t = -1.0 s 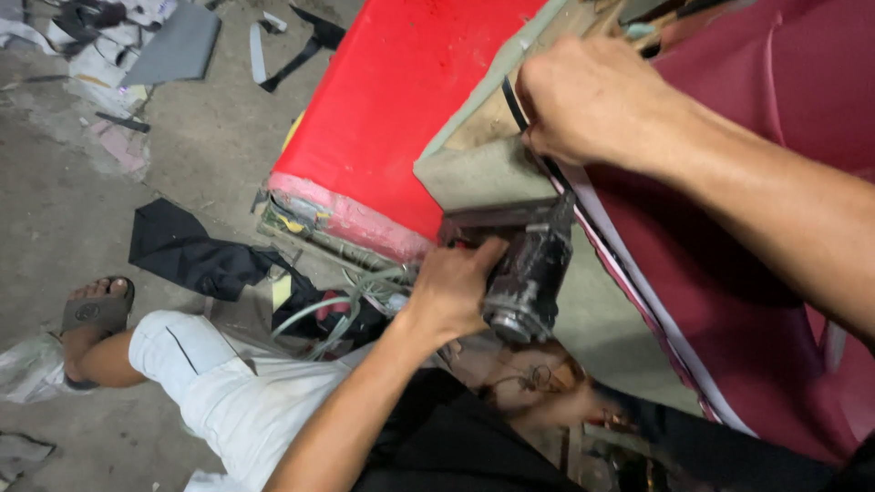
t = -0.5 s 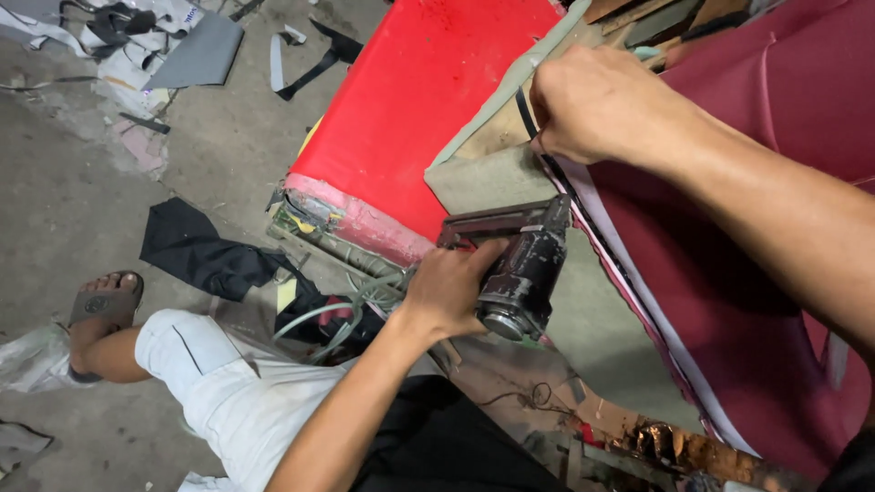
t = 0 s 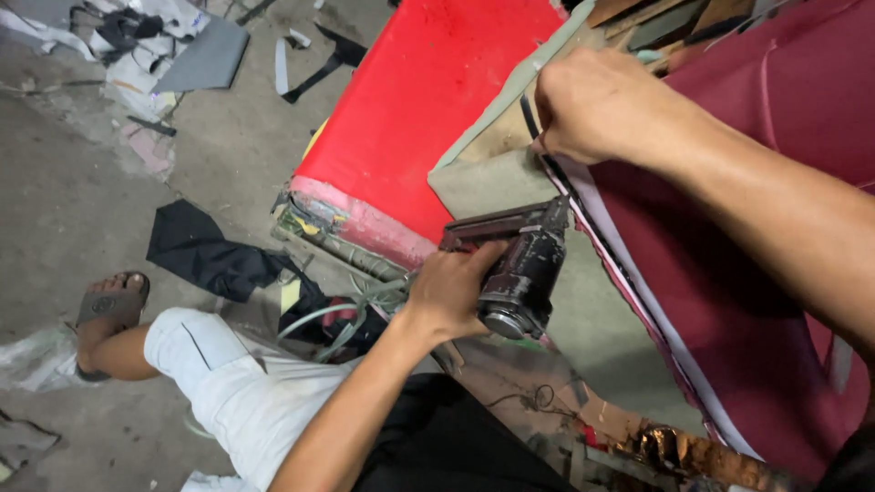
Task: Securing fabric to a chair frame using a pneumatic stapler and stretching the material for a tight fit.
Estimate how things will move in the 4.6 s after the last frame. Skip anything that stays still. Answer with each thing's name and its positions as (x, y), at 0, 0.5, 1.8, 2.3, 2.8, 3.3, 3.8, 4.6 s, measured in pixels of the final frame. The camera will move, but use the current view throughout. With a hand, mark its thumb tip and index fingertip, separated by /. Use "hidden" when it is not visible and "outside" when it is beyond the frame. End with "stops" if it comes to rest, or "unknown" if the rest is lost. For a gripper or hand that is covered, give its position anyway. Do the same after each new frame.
pneumatic staple gun: (514, 262) (512, 256) (501, 225) (500, 216) (491, 233) (501, 226) (479, 254) (520, 252)
left hand: (511, 325)/(507, 244) (514, 317)/(505, 240) (495, 278)/(493, 217) (488, 270)/(480, 222) (488, 284)/(488, 216) (501, 275)/(502, 223) (474, 293)/(476, 241) (518, 293)/(519, 229)
right hand: (542, 144)/(562, 119) (548, 138)/(568, 117) (536, 126)/(571, 110) (532, 119)/(582, 82) (526, 133)/(589, 109) (530, 134)/(580, 107) (531, 162)/(582, 116) (569, 130)/(561, 115)

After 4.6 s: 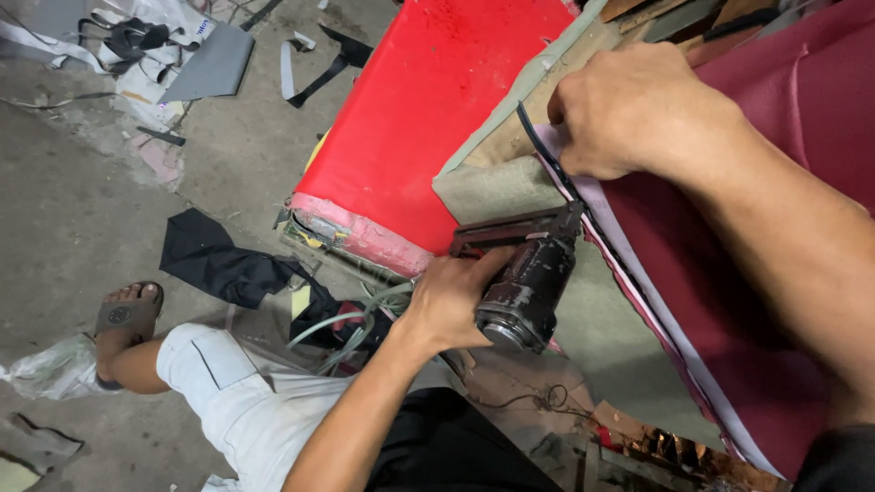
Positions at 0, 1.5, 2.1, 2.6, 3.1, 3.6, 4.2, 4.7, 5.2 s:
pneumatic staple gun: (522, 273) (537, 285) (497, 325) (439, 197) (394, 96) (396, 124) (448, 120) (427, 97) (427, 97)
metal scissors: hidden hidden hidden outside outside outside outside (507, 345) (412, 215)
left hand: (521, 316)/(521, 250) (529, 317)/(528, 268) (485, 363)/(496, 302) (338, 324)/(339, 279) (416, 142)/(383, 119) (434, 163)/(421, 142) (404, 217)/(412, 210) (481, 339)/(522, 318) (387, 236)/(393, 208)
right hand: (571, 147)/(564, 129) (548, 167)/(591, 121) (557, 163)/(591, 122) (535, 187)/(515, 196) outside outside (841, 372)/(856, 370) (474, 351)/(512, 306) (445, 226)/(495, 202)

